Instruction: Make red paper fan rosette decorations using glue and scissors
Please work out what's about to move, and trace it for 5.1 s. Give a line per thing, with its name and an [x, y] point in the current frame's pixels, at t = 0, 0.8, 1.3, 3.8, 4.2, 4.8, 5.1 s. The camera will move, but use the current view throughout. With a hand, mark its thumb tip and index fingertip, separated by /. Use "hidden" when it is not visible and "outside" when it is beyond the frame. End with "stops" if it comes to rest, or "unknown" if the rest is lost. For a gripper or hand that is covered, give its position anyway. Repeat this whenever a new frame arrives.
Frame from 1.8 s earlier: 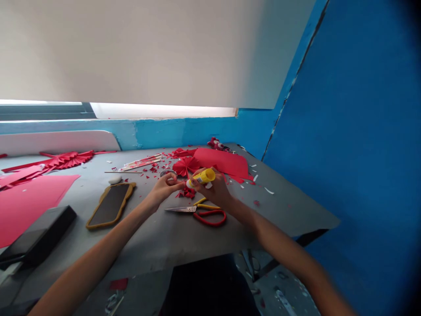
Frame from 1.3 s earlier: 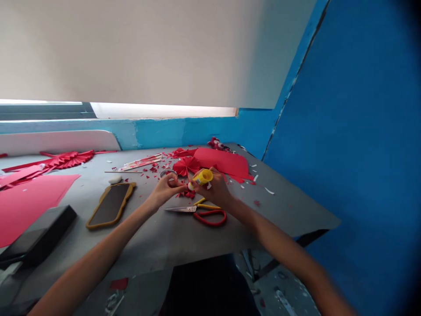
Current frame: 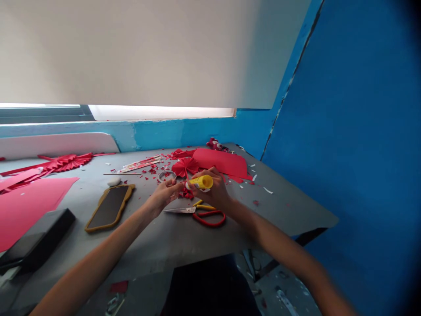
yellow glue stick: [201, 183] [206, 178] [206, 173] [144, 171] stops
red paper fan rosette with stick: [185, 167] [185, 167] [185, 167] [190, 199] [188, 204] stops
left hand: [186, 184]/[176, 186] [190, 187]/[178, 187] [189, 187]/[175, 185] [168, 191]/[167, 187] [171, 201]/[172, 195] stops
right hand: [189, 188]/[193, 186] [195, 181]/[198, 179] [196, 176]/[204, 181] [219, 207]/[214, 200] [218, 212]/[212, 205] [216, 214]/[210, 210] [217, 214]/[210, 211]

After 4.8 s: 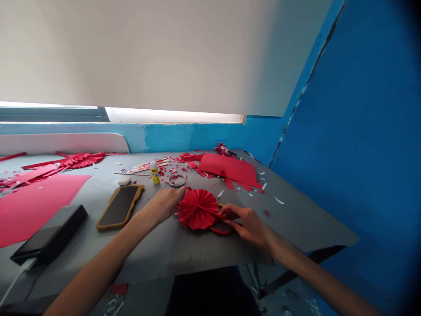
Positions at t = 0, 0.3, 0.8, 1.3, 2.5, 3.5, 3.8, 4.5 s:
right hand: [226, 222]/[220, 216] [227, 221]/[220, 217] [223, 218]/[215, 213] [195, 208]/[181, 206] [197, 210]/[183, 210] [197, 210]/[181, 208] [198, 209]/[181, 209] [194, 210]/[184, 210]

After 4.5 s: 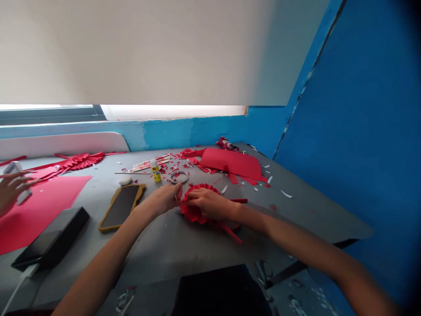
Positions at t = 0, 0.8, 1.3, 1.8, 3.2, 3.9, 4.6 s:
left hand: [179, 202]/[180, 199] [188, 198]/[184, 193] [191, 197]/[186, 196] [189, 196]/[186, 195] [191, 198]/[188, 190] [191, 193]/[187, 189] [193, 194]/[187, 188]
right hand: [197, 208]/[188, 208] [200, 199]/[189, 200] [203, 191]/[192, 192] [206, 185]/[197, 187] [201, 193]/[192, 193] [196, 195]/[193, 192] [199, 186]/[193, 184]

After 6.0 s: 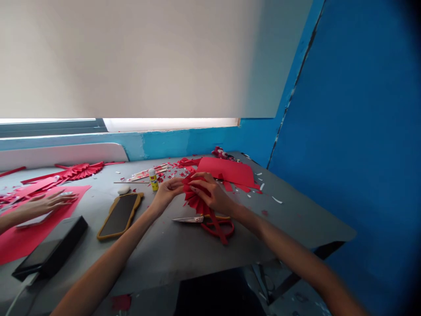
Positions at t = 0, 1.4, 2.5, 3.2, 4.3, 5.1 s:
red paper fan rosette with stick: [197, 193] [192, 188] [193, 168] [210, 174] [209, 177] [209, 177]
small red paper scrap: hidden hidden hidden [184, 196] [193, 190] [192, 191]
left hand: [187, 187]/[187, 182] [182, 183]/[181, 181] [167, 172]/[169, 171] [190, 199]/[187, 197] [194, 192]/[192, 190] [194, 193]/[191, 190]
right hand: [195, 190]/[189, 185] [192, 184]/[189, 181] [206, 182]/[208, 165] [219, 183]/[217, 175] [199, 193]/[195, 191] [199, 195]/[194, 194]

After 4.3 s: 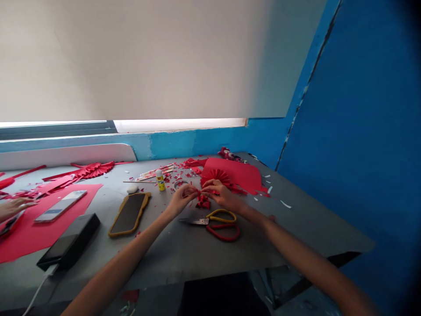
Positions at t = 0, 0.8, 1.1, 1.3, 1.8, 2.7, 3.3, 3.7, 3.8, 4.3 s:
scissors with red and yellow handles: [210, 223] [210, 223] [210, 223] [210, 223] [211, 223] [204, 185] [200, 197] stops
small red paper scrap: [199, 191] [197, 193] [200, 195] [201, 192] [194, 193] [184, 177] [190, 180] stops
left hand: [199, 194]/[197, 192] [199, 195]/[197, 191] [200, 195]/[199, 193] [199, 194]/[200, 192] [195, 194]/[194, 188] [183, 178]/[182, 175] [188, 180]/[188, 177] [189, 182]/[188, 179] stops
right hand: [205, 195]/[200, 192] [204, 197]/[200, 195] [204, 197]/[200, 196] [204, 195]/[202, 194] [220, 226]/[216, 215] [196, 193]/[200, 194] [195, 220]/[194, 205] [195, 223]/[194, 207] [195, 223]/[194, 207] [198, 224]/[194, 207]

